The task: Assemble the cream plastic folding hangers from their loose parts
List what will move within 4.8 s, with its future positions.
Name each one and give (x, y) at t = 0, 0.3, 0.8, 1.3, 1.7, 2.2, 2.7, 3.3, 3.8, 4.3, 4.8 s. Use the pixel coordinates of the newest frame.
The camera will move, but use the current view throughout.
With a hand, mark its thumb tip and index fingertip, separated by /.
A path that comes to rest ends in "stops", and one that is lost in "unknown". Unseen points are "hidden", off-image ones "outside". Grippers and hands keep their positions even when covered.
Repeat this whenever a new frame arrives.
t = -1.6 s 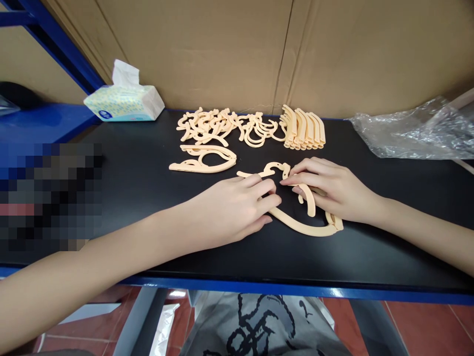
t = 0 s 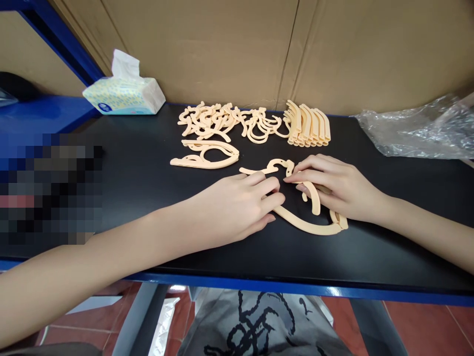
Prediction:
cream S-curved hanger clip piece: (267, 169) (267, 169) (267, 169) (270, 164) (272, 170) (272, 175) (282, 182) (284, 183) (272, 186) (268, 186) (276, 194)
left hand: (272, 216)/(278, 202) (273, 216)/(279, 201) (273, 217)/(278, 202) (275, 211)/(286, 183) (275, 211)/(284, 192) (275, 211)/(278, 201) (274, 212)/(283, 204) (278, 213)/(288, 195) (275, 200)/(278, 188) (270, 197)/(271, 187) (273, 201)/(278, 195)
right hand: (301, 187)/(285, 186) (301, 187)/(285, 186) (300, 188)/(285, 186) (302, 187)/(286, 185) (300, 187)/(287, 183) (302, 185)/(289, 182) (304, 182)/(291, 178) (309, 180)/(290, 178) (312, 180)/(289, 181) (309, 183)/(288, 186) (307, 185)/(287, 188)

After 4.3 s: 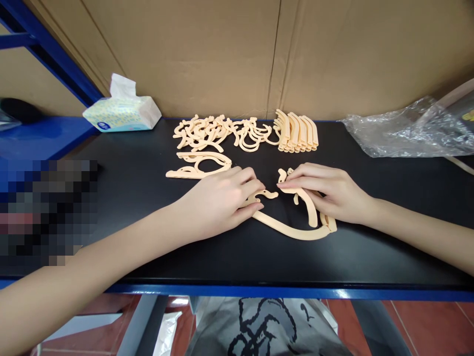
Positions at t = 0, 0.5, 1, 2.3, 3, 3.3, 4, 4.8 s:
cream S-curved hanger clip piece: (261, 192) (269, 200) (268, 202) stops
left hand: (262, 204)/(263, 193) (265, 207)/(270, 201) (261, 205)/(273, 200) (264, 207)/(268, 199) stops

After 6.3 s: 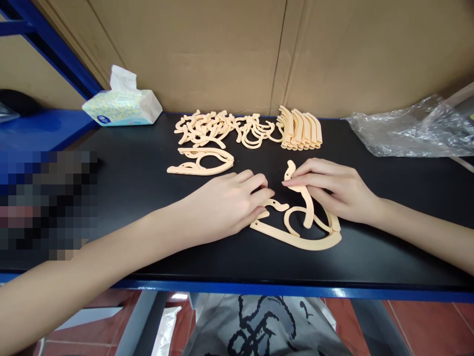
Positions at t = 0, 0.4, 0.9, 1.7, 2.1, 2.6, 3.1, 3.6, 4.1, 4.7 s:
right hand: (305, 184)/(284, 189) (303, 188)/(287, 188) (303, 186)/(294, 190) (306, 177)/(294, 180) (296, 188)/(287, 193) (293, 189)/(285, 192) stops

